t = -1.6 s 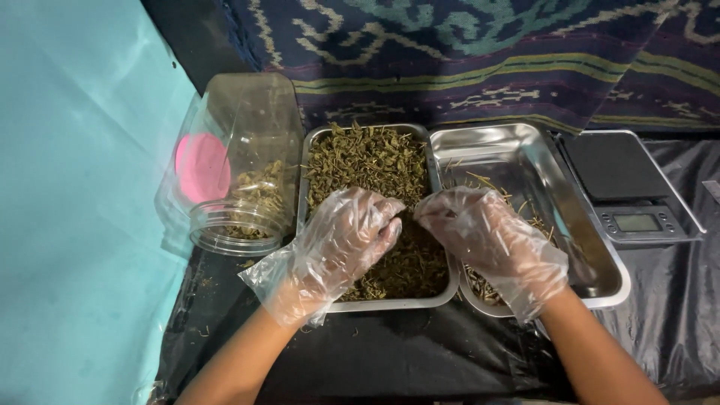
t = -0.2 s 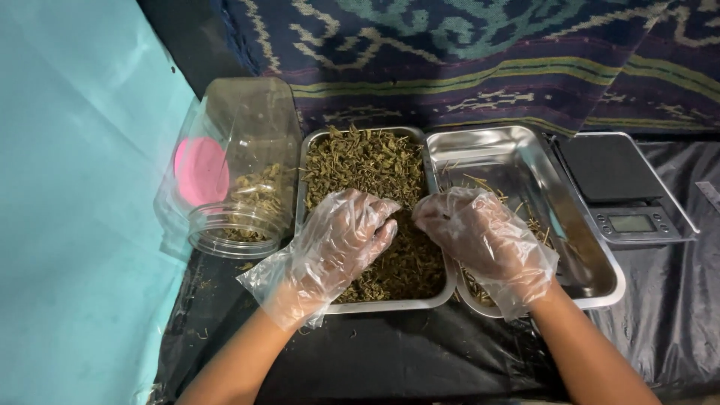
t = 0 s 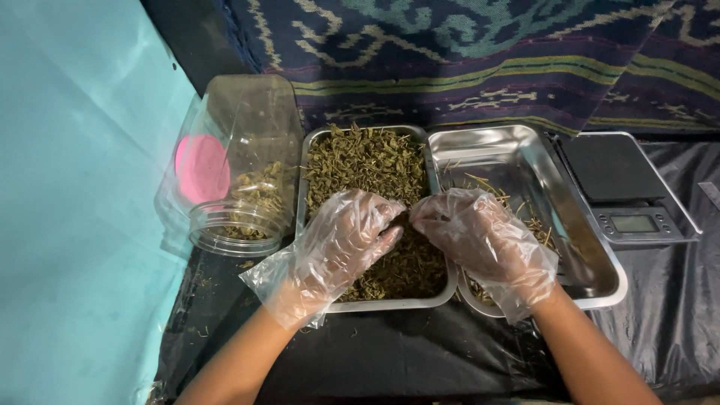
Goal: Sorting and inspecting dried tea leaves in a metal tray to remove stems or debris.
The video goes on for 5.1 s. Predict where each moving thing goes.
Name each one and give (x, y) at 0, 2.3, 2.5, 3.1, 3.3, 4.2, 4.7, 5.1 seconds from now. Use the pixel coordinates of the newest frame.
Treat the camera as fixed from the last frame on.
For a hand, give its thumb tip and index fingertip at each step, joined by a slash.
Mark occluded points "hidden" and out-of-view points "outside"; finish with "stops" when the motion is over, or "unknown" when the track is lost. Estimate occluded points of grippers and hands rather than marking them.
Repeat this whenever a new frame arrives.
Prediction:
left hand: (397, 222)/(394, 218) (374, 232)/(390, 212) (365, 226)/(381, 205) (334, 205)/(364, 193) (375, 231)/(389, 209) (377, 227)/(387, 207) (374, 229)/(387, 208) (379, 241)/(391, 216)
right hand: (400, 223)/(396, 223) (433, 210)/(425, 192) (429, 222)/(435, 192) (451, 249)/(422, 234) (486, 217)/(433, 210) (430, 247)/(411, 239) (489, 213)/(440, 213) (438, 249)/(420, 239)

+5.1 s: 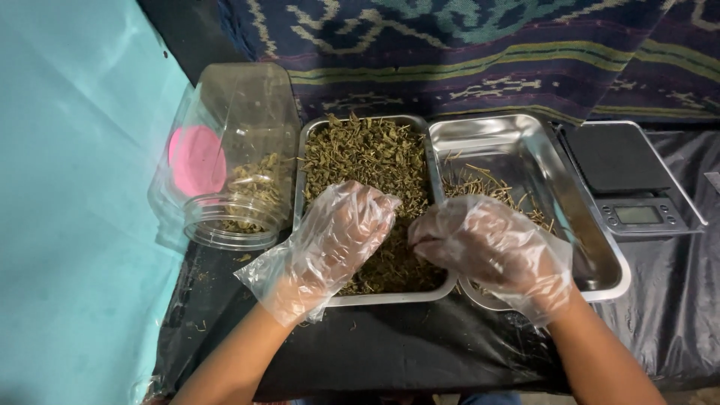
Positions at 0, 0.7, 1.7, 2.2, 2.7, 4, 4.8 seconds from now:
small bunch of dried tea leaves: (384, 208) (397, 223) (242, 228) hidden hidden hidden hidden
left hand: (378, 234)/(390, 209) (403, 226)/(414, 220) (240, 229)/(260, 232) (338, 270)/(334, 261) (345, 238)/(347, 229) (290, 264)/(290, 272) (359, 191)/(365, 188)
right hand: (439, 243)/(420, 233) (439, 226)/(424, 214) (441, 219)/(417, 216) (419, 230)/(408, 222) (419, 233)/(405, 229) (409, 236)/(401, 233) (397, 247)/(361, 222)

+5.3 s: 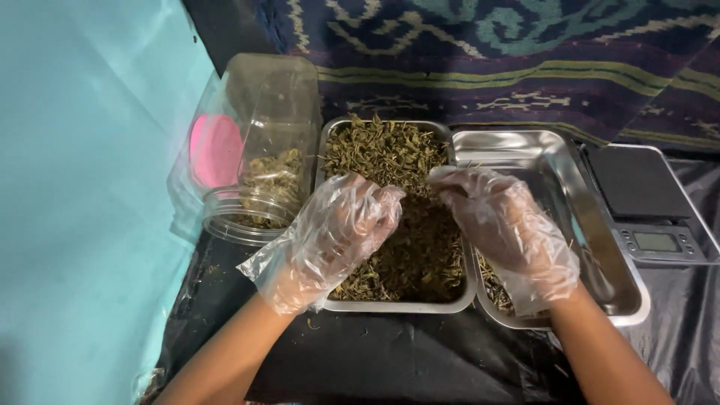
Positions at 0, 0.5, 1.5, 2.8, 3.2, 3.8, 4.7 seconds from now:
left hand: (398, 202)/(400, 197) (397, 195)/(388, 192) (388, 186)/(396, 194) (368, 226)/(373, 198) (372, 225)/(381, 206) (380, 213)/(382, 200) (387, 214)/(390, 211)
right hand: (457, 194)/(442, 173) (509, 190)/(467, 197) (440, 214)/(434, 191) (529, 184)/(492, 181) (458, 226)/(437, 206) (549, 174)/(498, 186) (563, 180)/(511, 193)

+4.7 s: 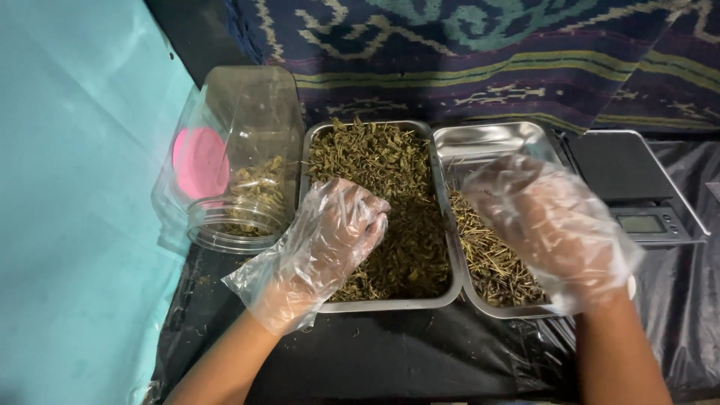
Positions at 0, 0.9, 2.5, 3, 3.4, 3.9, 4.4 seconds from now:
left hand: (373, 213)/(375, 209) (373, 208)/(378, 204) (378, 213)/(382, 207) (390, 238)/(394, 218) (398, 231)/(395, 224) (385, 212)/(386, 208) (370, 232)/(387, 209)
right hand: (537, 166)/(487, 182) (467, 258)/(421, 213) (484, 233)/(439, 217) (462, 215)/(419, 224) (448, 205)/(422, 220) (536, 148)/(471, 161) (454, 197)/(419, 204)

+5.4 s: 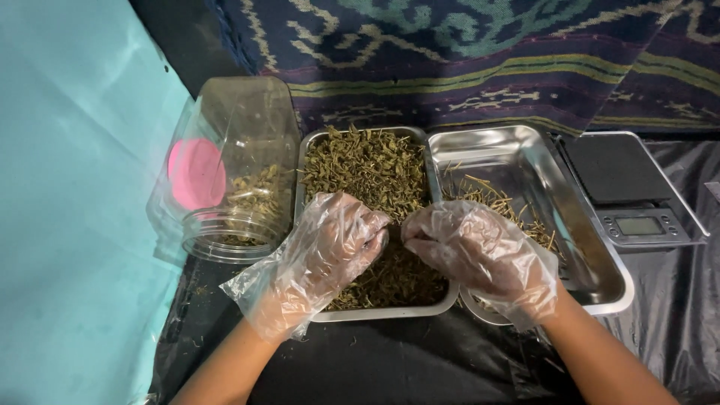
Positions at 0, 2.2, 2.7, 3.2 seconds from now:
right hand: (420, 255)/(405, 240) (458, 226)/(437, 221) (532, 141)/(498, 169) (434, 220)/(415, 219)

